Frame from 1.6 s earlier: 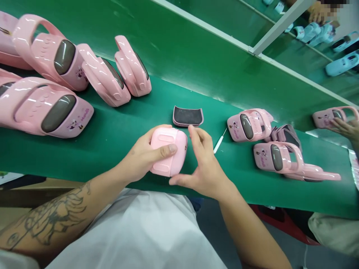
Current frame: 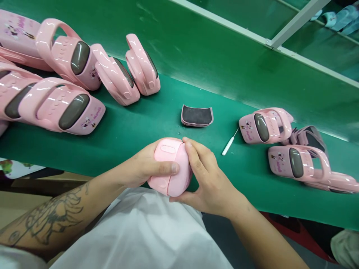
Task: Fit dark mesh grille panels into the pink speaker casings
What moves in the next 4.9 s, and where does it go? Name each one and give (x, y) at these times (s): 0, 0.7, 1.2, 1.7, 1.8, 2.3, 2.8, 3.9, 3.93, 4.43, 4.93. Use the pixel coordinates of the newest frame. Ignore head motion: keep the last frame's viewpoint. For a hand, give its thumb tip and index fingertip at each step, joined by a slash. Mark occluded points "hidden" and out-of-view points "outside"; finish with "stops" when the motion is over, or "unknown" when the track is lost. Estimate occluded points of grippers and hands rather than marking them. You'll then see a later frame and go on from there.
pink speaker casing with handle: (170, 167) (173, 165) (174, 166) (175, 162) (176, 161) (172, 163) (171, 166) (162, 135) (162, 136) (167, 149) (164, 128)
left hand: (185, 167)/(190, 151) (190, 164)/(189, 152) (191, 163)/(190, 152) (192, 158)/(193, 151) (192, 158)/(193, 151) (191, 159)/(189, 155) (186, 166)/(180, 143) (170, 122)/(173, 121) (170, 121)/(173, 121) (186, 139)/(177, 130) (165, 141)/(164, 108)
right hand: (169, 197)/(184, 141) (169, 199)/(185, 139) (170, 206)/(186, 140) (170, 202)/(188, 136) (170, 200)/(187, 135) (169, 204)/(182, 137) (165, 208)/(183, 141) (169, 178)/(191, 120) (172, 175)/(191, 120) (168, 183)/(177, 123) (196, 149)/(168, 136)

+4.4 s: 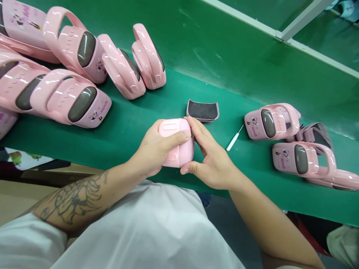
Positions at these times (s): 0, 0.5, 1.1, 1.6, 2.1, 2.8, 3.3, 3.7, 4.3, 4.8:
pink speaker casing with handle: (176, 142) (173, 121) (193, 140) (192, 145) (185, 132) (190, 151) (188, 153) (185, 154) (194, 162) (192, 162)
left hand: (195, 132)/(185, 124) (179, 131)/(173, 101) (188, 155)/(188, 121) (184, 158)/(184, 127) (141, 96)/(179, 114) (190, 169)/(188, 123) (190, 170)/(199, 134) (195, 173)/(196, 142) (195, 176)/(206, 149) (200, 181)/(208, 156)
right hand: (177, 174)/(185, 116) (205, 143)/(174, 130) (204, 155)/(200, 130) (191, 159)/(197, 138) (216, 150)/(207, 115) (193, 166)/(199, 133) (188, 174)/(194, 131) (190, 165)/(190, 134) (196, 182)/(199, 134) (196, 175)/(193, 139)

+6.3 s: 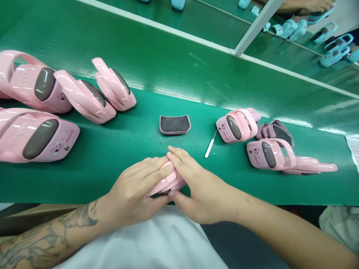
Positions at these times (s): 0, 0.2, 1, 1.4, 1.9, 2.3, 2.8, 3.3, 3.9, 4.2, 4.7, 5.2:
pink speaker casing with handle: (169, 178) (167, 177) (154, 166) (173, 141) (156, 173) (147, 173) (142, 172) (146, 169) (139, 166) (139, 164) (138, 154) (140, 167)
left hand: (169, 186)/(174, 168) (172, 187)/(173, 170) (159, 179)/(156, 153) (157, 186)/(157, 131) (157, 193)/(159, 153) (154, 196)/(152, 150) (150, 195)/(148, 153) (155, 196)/(154, 143) (149, 184)/(147, 150) (150, 182)/(148, 146) (114, 137)/(134, 137) (110, 128)/(143, 137)
right hand: (174, 194)/(167, 154) (173, 190)/(164, 155) (156, 181)/(162, 147) (196, 155)/(181, 135) (163, 190)/(161, 148) (151, 192)/(145, 154) (151, 182)/(144, 156) (154, 184)/(140, 153) (151, 177)/(140, 155) (148, 176)/(141, 148) (135, 174)/(165, 136) (127, 184)/(151, 161)

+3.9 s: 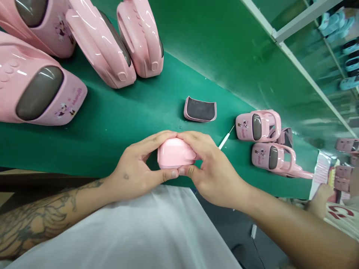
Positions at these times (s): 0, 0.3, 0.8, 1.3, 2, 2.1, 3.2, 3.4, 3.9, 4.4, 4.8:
pink speaker casing with handle: (176, 153) (176, 149) hidden hidden hidden hidden hidden hidden hidden (286, 7) (329, 48)
pink speaker casing with handle: (103, 45) (103, 45) (103, 45) (103, 45) (103, 45) (103, 45) (103, 45) (103, 45) (103, 45) (93, 38) (122, 78)
left hand: (182, 172)/(182, 136) (180, 169)/(178, 130) (144, 112)/(164, 116) (153, 102)/(178, 119) (162, 101)/(188, 138) (162, 105)/(183, 138) (165, 111)/(181, 127) (165, 103)/(186, 129) (202, 140)/(205, 118) (120, 63)/outside unknown
right hand: (179, 164)/(171, 139) (180, 163)/(177, 132) (164, 159)/(202, 124) (167, 172)/(216, 157) (170, 181)/(192, 182) (172, 186)/(194, 173) (241, 171)/(240, 142) (199, 174)/(207, 151) (213, 164)/(219, 146) (250, 30)/(251, 27) (227, 77)/(227, 79)

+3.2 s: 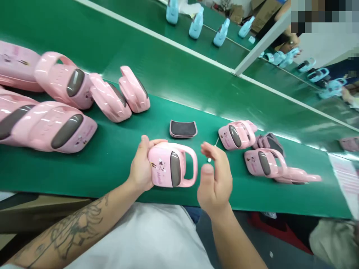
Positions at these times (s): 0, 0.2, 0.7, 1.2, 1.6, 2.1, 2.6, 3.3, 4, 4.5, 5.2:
pink speaker casing with handle: (171, 165) (159, 155) (176, 141) (203, 63) (230, 79) stops
pink speaker casing with handle: (111, 99) (111, 99) (111, 99) (105, 98) (121, 116) (138, 135) (139, 136) (156, 128) (179, 116) (169, 129) (169, 134)
pink panel with dark mesh lining: (183, 129) (183, 129) (183, 129) (183, 129) (183, 129) (183, 130) (183, 128) (178, 121) (195, 121) (179, 131) (179, 135)
left hand: (146, 132)/(165, 144) (145, 127)/(168, 144) (173, 147)/(180, 134) (120, 109)/(96, 71) unknown
right hand: (205, 166)/(201, 144) (178, 178)/(182, 157) (189, 167)/(193, 152) (203, 77)/(204, 75) (197, 104)/(199, 106) (195, 121)/(195, 127) (196, 119)/(194, 121) (183, 128)/(188, 128) (199, 118)/(183, 109) (170, 155)/(186, 111) (171, 155)/(181, 115)

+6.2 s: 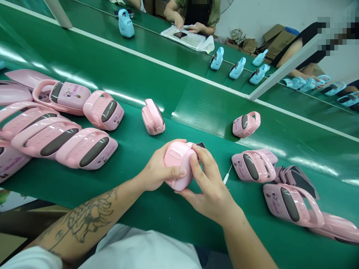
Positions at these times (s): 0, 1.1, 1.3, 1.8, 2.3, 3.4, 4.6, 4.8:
pink speaker casing with handle: (179, 164) (180, 163) (179, 163) (177, 166) (180, 159) (183, 174) (181, 165) (192, 165)
pink panel with dark mesh lining: (186, 170) (187, 172) (185, 171) (183, 175) (180, 167) (181, 191) (179, 175) (202, 173)
left hand: (187, 172)/(186, 143) (193, 174)/(186, 141) (192, 175)/(184, 141) (187, 178)/(184, 143) (162, 167)/(180, 133) (170, 182)/(179, 161) (162, 145)/(183, 154) (196, 195)/(186, 143)
right hand: (180, 182)/(188, 154) (178, 184)/(191, 152) (176, 185)/(194, 157) (174, 187)/(186, 161) (180, 190)/(199, 159) (198, 194)/(192, 163) (181, 188)/(197, 155) (213, 172)/(192, 155)

